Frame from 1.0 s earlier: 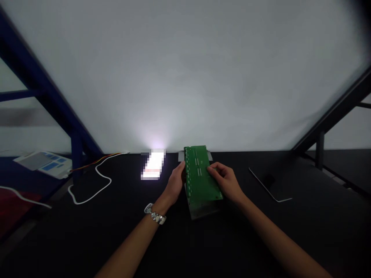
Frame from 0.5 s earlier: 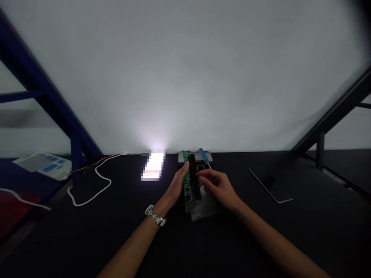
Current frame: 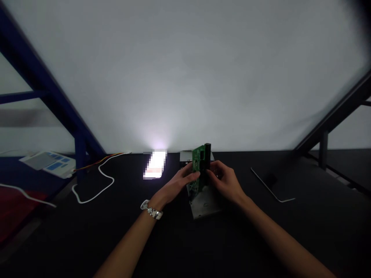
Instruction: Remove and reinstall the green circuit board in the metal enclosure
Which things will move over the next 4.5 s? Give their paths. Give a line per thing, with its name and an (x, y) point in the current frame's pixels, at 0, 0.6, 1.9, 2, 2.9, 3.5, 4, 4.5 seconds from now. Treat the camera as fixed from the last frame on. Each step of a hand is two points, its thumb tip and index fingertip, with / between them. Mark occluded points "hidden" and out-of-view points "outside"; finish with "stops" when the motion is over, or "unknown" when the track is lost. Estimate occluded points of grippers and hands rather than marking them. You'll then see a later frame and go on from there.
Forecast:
green circuit board: (201, 170) (199, 182) (200, 179) (200, 179) (202, 175) (200, 174) (203, 174) (195, 175)
left hand: (198, 174)/(202, 164) (202, 185)/(197, 157) (192, 169)/(184, 145) (193, 169)/(186, 146) (189, 161)/(193, 166) (191, 162)/(192, 164) (196, 164)/(203, 163) (193, 163)/(203, 169)
right hand: (207, 171)/(207, 170) (204, 176)/(195, 171) (213, 176)/(209, 170) (210, 178)/(207, 171) (213, 177)/(219, 169) (210, 174)/(216, 169) (206, 175)/(208, 167) (204, 176)/(202, 169)

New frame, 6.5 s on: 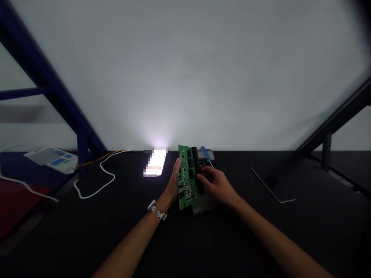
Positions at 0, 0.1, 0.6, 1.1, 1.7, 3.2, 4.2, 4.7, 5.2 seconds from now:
green circuit board: (189, 177) (191, 177) (201, 171) (197, 179) (196, 172) (202, 176) (195, 173) (195, 173) (207, 172)
left hand: (182, 161)/(190, 163) (183, 162)/(191, 164) (198, 186)/(197, 158) (197, 181)/(191, 151) (185, 174)/(182, 142) (186, 157)/(192, 160) (193, 161)/(202, 165) (182, 157)/(198, 160) (188, 158)/(195, 160)
right hand: (199, 176)/(199, 175) (199, 175)/(199, 175) (207, 165)/(202, 158) (199, 175)/(199, 162) (208, 171)/(207, 174) (212, 168)/(218, 165) (206, 176)/(202, 168) (205, 171)/(204, 173) (214, 165)/(216, 169)

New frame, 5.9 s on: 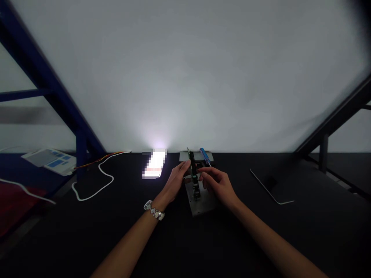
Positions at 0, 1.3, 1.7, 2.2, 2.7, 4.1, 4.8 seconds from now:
green circuit board: (194, 175) (204, 171) (201, 178) (198, 177) (197, 167) (204, 183) (206, 184)
left hand: (189, 162)/(198, 164) (198, 187)/(201, 164) (196, 186)/(193, 153) (192, 176)/(185, 146) (189, 170)/(180, 141) (201, 169)/(190, 154) (205, 171)/(192, 156)
right hand: (203, 173)/(198, 171) (206, 168)/(206, 164) (202, 175)/(202, 167) (203, 173)/(203, 175) (211, 171)/(206, 167) (199, 190)/(201, 177) (201, 179)/(204, 174)

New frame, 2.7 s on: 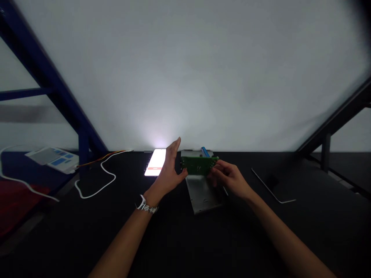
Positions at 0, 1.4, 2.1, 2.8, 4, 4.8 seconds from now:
green circuit board: (199, 165) (205, 182) (207, 183) (202, 179) (201, 174) (210, 177)
left hand: (190, 168)/(181, 140) (203, 168)/(191, 152) (206, 170)/(193, 155) (186, 155)/(191, 161) (192, 160)/(199, 165) (192, 160)/(203, 159)
right hand: (212, 170)/(207, 166) (200, 188)/(202, 175) (202, 177)/(205, 173) (210, 170)/(217, 168) (204, 170)/(208, 170) (206, 182)/(201, 177)

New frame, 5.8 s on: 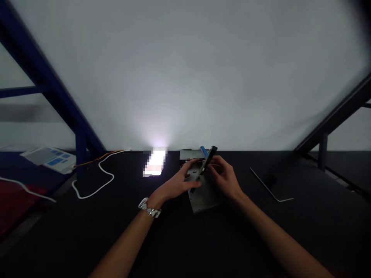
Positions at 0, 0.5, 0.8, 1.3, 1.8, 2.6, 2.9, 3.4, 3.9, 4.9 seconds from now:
green circuit board: (205, 168) (200, 174) (199, 175) (197, 167) (198, 175) (198, 177) (203, 175) (189, 175) (201, 177) (196, 177)
left hand: (201, 184)/(203, 160) (200, 184)/(191, 151) (197, 177)/(188, 148) (187, 169)/(180, 140) (192, 166)/(191, 149) (188, 158)/(192, 160) (193, 161)/(195, 164) (185, 156)/(197, 163) (187, 158)/(191, 168) (187, 156)/(189, 163)
right hand: (208, 165)/(206, 161) (202, 172)/(201, 159) (201, 172)/(200, 174) (210, 170)/(209, 174) (209, 173)/(206, 166) (208, 173)/(214, 166) (210, 168)/(216, 164) (204, 174)/(204, 170) (204, 172)/(208, 170) (203, 170)/(202, 166)

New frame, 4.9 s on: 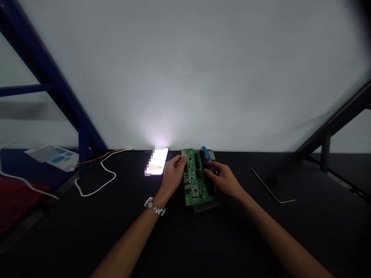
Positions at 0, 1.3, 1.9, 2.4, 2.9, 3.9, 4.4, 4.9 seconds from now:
green circuit board: (198, 177) (200, 188) (200, 190) (201, 188) (203, 187) (207, 187) (200, 185) (201, 185)
blue-handled screwdriver: (209, 160) (209, 160) (209, 160) (209, 160) (209, 160) (220, 160) (225, 164) (226, 167)
left hand: (189, 156)/(190, 163) (190, 172)/(188, 177) (183, 164)/(185, 164) (186, 165)/(192, 165) (189, 163)/(193, 165) (182, 164)/(183, 164) stops
right hand: (205, 170)/(204, 166) (203, 176)/(205, 171) (197, 182)/(202, 184) (202, 181)/(207, 184) (211, 178)/(211, 169) (215, 178)/(218, 170) (208, 178)/(211, 172) (224, 175)/(228, 174)

